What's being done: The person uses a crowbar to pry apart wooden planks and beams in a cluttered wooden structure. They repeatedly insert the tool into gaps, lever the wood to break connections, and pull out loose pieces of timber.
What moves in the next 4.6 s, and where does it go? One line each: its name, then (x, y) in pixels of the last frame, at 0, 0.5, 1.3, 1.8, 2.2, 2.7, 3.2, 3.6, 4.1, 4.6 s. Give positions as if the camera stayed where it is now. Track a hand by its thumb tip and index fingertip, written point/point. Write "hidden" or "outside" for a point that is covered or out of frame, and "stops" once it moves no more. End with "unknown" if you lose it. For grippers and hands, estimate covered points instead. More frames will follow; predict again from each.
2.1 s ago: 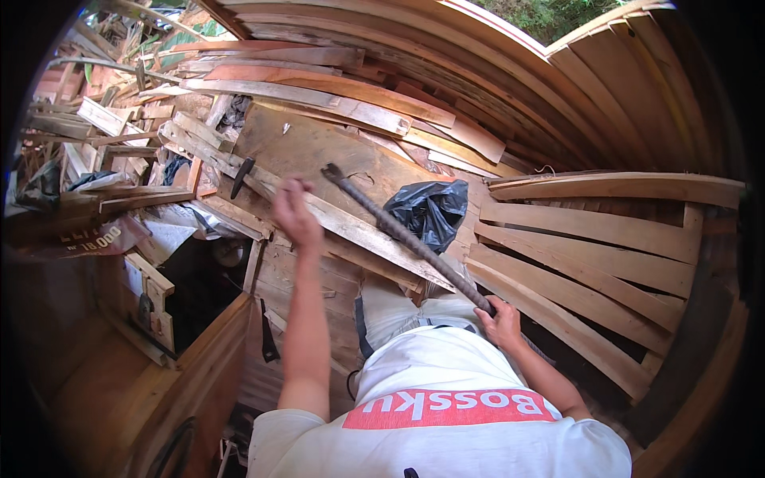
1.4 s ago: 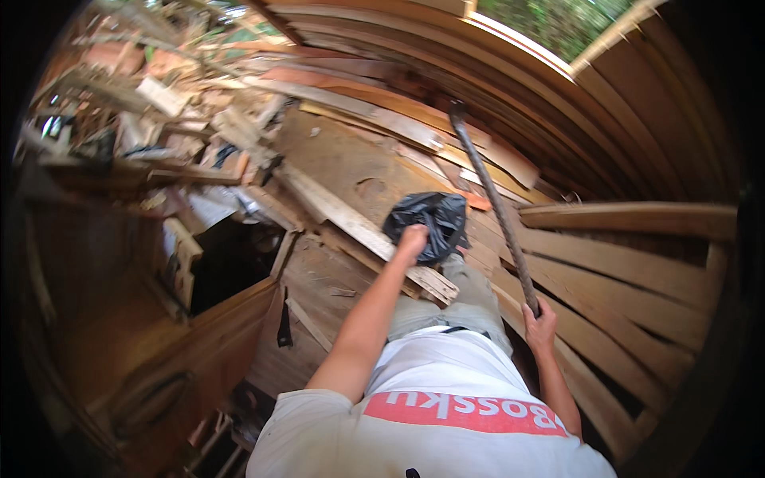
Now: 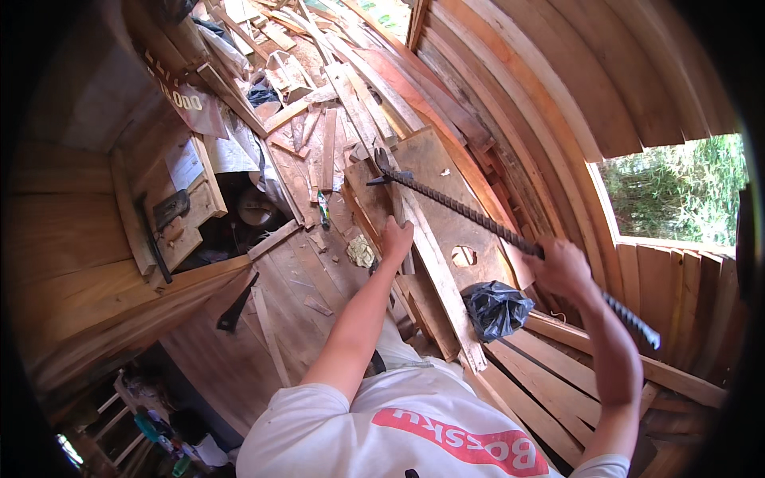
ribbed steel crowbar: (502, 233) (507, 153) (508, 172) (488, 210) (493, 220) (496, 236) (490, 246) (478, 253) (466, 257) (440, 268)
hammer with wooden handle: (396, 203) (388, 187) (379, 169) (387, 172) (392, 189) stops
left hand: (411, 222)/(399, 225) (402, 206)/(391, 211) (393, 182)/(381, 188) (392, 187)/(383, 187) (381, 146)/(367, 136) (377, 140)/(375, 137) (375, 141)/(373, 138) (375, 142)/(375, 140) (373, 142)/(372, 142) (382, 143)/(381, 141)
right hand: (529, 259)/(541, 255) (538, 167)/(556, 163) (529, 185)/(543, 180) (513, 232)/(524, 235) (519, 248)/(524, 243) (514, 260)/(523, 254) (514, 274)/(515, 266) (495, 286)/(504, 277) (486, 295)/(493, 282) (454, 306)/(463, 303)

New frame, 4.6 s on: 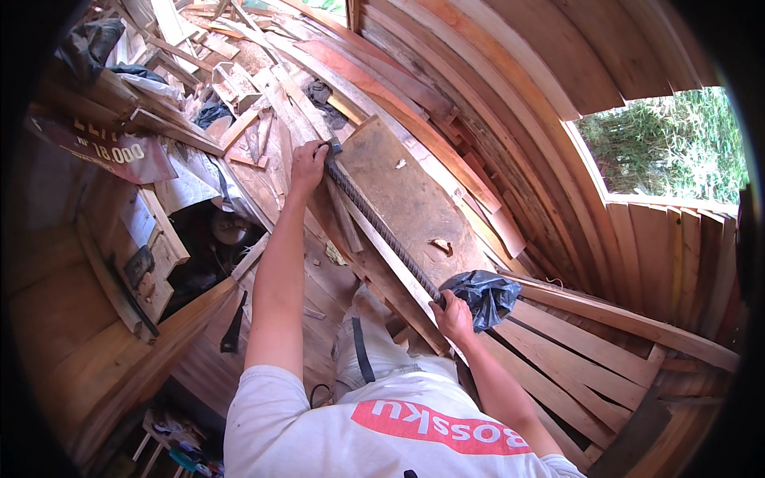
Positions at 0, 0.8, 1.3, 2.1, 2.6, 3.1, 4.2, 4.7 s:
ribbed steel crowbar: (412, 266) (447, 329) (487, 360) (495, 366) (512, 351) (526, 337) (504, 319) (465, 328)
hammer with wooden handle: (338, 204) (338, 204) (338, 204) (338, 204) (338, 204) (338, 204) (338, 204) (331, 190)
left hand: (324, 147)/(324, 144) (383, 214)/(377, 211) (485, 266)/(468, 252) (493, 242)/(492, 241) (460, 276)/(462, 276) (460, 293)/(462, 287) (364, 249)/(356, 242) (344, 201)/(334, 203)
right hand: (433, 304)/(443, 298) (474, 378)/(480, 369) (491, 408)/(495, 407) (516, 400)/(519, 395) (520, 398)/(522, 395) (526, 387)/(527, 390) (521, 377)/(523, 378) (490, 386)/(496, 383)

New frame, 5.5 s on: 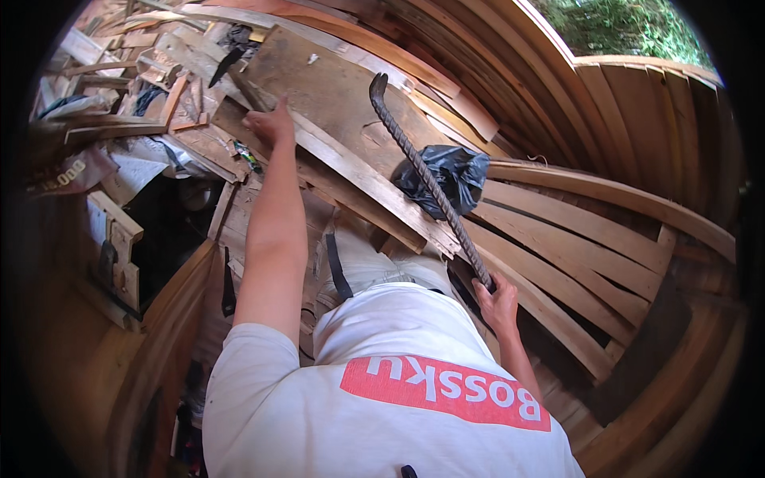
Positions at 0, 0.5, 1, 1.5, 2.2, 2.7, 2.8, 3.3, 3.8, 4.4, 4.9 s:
ribbed steel crowbar: (447, 210) (462, 214) (446, 209) (410, 163) (378, 73) (365, 52) (359, 41) (304, 20) outside outside outside
hammer with wooden handle: (246, 91) (245, 99) (230, 120) (239, 119) (241, 124) (239, 125) (243, 122) (243, 148) (254, 134) (259, 118) (256, 114)
long wooden beam with short attached piece: (325, 148) (321, 149) (301, 148) (299, 141) (302, 143) (290, 141) (292, 140) (262, 138) stops
left hand: (287, 96)/(257, 114) (283, 101)/(252, 124) (258, 118)/(239, 131) (270, 116)/(263, 126) (274, 118)/(269, 130) (275, 119)/(271, 130) (277, 120)/(271, 133) (273, 156)/(265, 163) (282, 147)/(270, 154) (296, 123)/(284, 132) (288, 114)/(281, 126)
right hand: (476, 285)/(486, 281) (478, 295)/(483, 291) (482, 287)/(490, 280) (470, 203)/(475, 188) (419, 85)/(429, 68) (404, 56)/(418, 42) (395, 41)/(410, 28) (333, 11)/outside outside outside unknown

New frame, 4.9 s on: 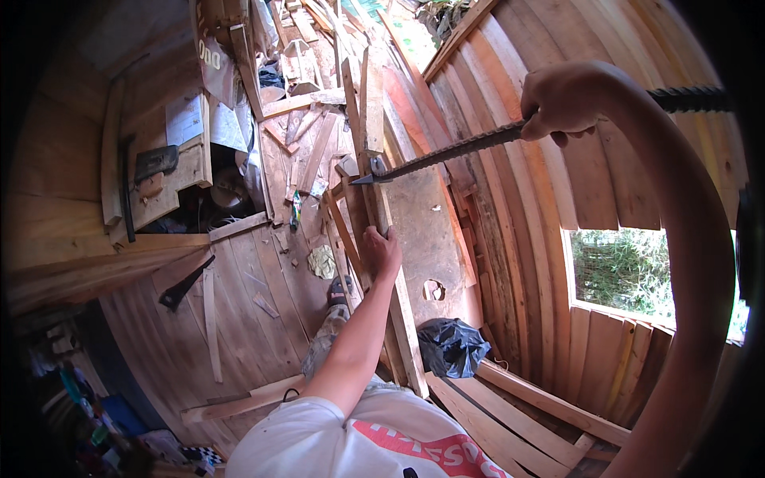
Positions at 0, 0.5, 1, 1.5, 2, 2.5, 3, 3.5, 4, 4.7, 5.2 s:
ribbed steel crowbar: (512, 133) (516, 164) (506, 191) (506, 242) (485, 284) (474, 295) (461, 305) (451, 305) (426, 310) (404, 315) (400, 315)
hammer with wooden handle: (374, 208) (372, 206) (373, 207) (374, 207) (371, 206) (384, 230) stops
left hand: (391, 228)/(377, 231) (386, 225)/(374, 230) (387, 225)/(376, 230) (386, 224)/(375, 228) (386, 226)/(372, 227) (369, 168)/(358, 153) (373, 164)/(368, 157) (372, 163)/(369, 160) (371, 164)/(371, 163) (366, 167)/(366, 165) (369, 172)/(368, 168)
right hand: (533, 134)/(554, 136) (536, 171)/(546, 165) (535, 197)/(534, 199) (526, 254)/(526, 263) (506, 305)/(508, 305) (492, 325)/(495, 317) (478, 340)/(485, 321) (461, 343)/(471, 327) (436, 347)/(443, 343) (410, 346)/(417, 343) (407, 344)/(412, 340)

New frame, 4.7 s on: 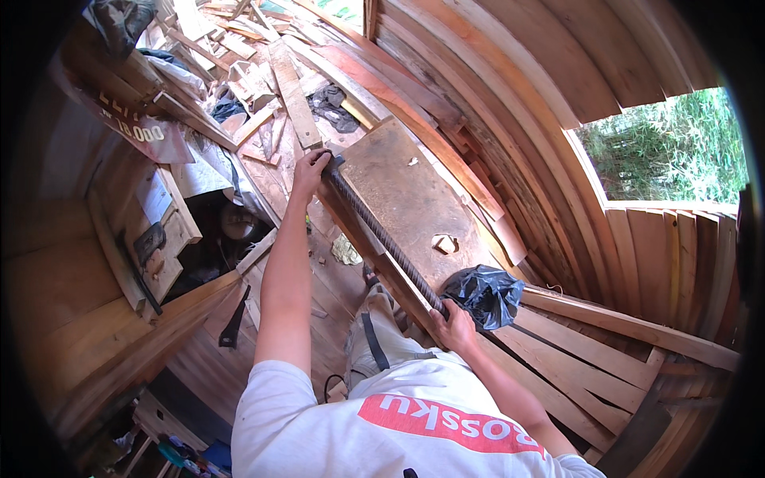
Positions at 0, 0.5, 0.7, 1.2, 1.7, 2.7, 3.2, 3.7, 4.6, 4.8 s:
ribbed steel crowbar: (418, 282) (418, 281) (421, 282) (438, 288) (463, 269) (449, 297) (454, 304) (460, 300) (510, 313) (511, 316)
long wooden beam with short attached piece: (351, 229) (351, 229) (351, 229) (351, 229) (351, 229) (379, 213) (380, 210) (402, 210) (462, 257) (462, 257)
left hand: (328, 154)/(328, 151) (333, 157)/(333, 154) (331, 158)/(331, 154) (334, 158)/(331, 153) (329, 156)/(330, 153) (308, 151)/(314, 154) (304, 140)/(308, 145) (306, 122)/(313, 131) (401, 155)/(392, 158) (410, 161)/(409, 166)
right hand: (433, 312)/(442, 305) (432, 309)/(439, 302) (436, 310)/(442, 302) (456, 317)/(465, 307) (484, 300)/(493, 291) (479, 345)/(485, 334) (481, 348)/(485, 339) (483, 353)/(489, 345) (509, 374)/(510, 368) (509, 377)/(511, 370)

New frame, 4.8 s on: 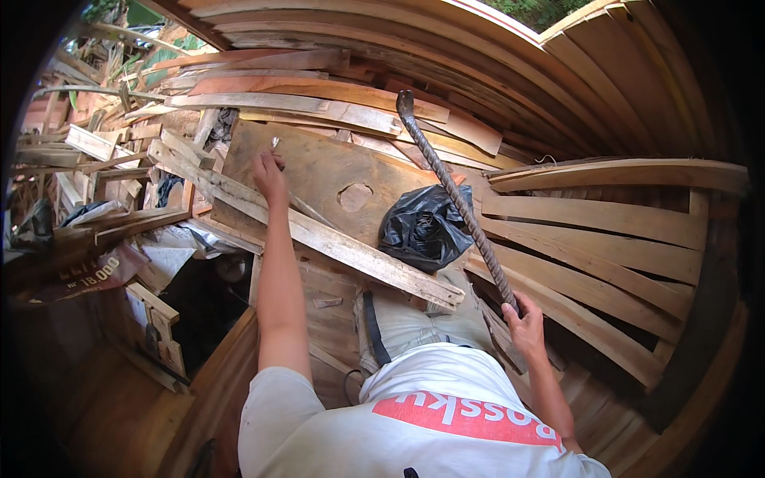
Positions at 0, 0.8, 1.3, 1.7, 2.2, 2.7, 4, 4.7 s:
ribbed steel crowbar: (476, 232) (457, 240) (440, 248) (420, 252) (378, 248) (332, 231) (328, 236) (328, 236)
long wooden beam with short attached piece: (308, 233) (308, 233) (270, 246) (287, 244) (239, 323) (195, 354) (187, 323) (164, 362)
left hand: (267, 148)/(275, 149) (427, 244)/(425, 232) (365, 257)/(322, 258) (359, 249)/(340, 255) (307, 315)/(299, 310) (254, 363)/(249, 351) (295, 379)/(270, 375) (142, 392)/(122, 356)
right hand: (504, 307)/(508, 296) (497, 313)/(498, 302) (493, 309)/(497, 295) (480, 294)/(483, 276) (424, 265)/(421, 251) (360, 238)/(362, 224) (224, 325)/(228, 303) (253, 361)/(249, 338)

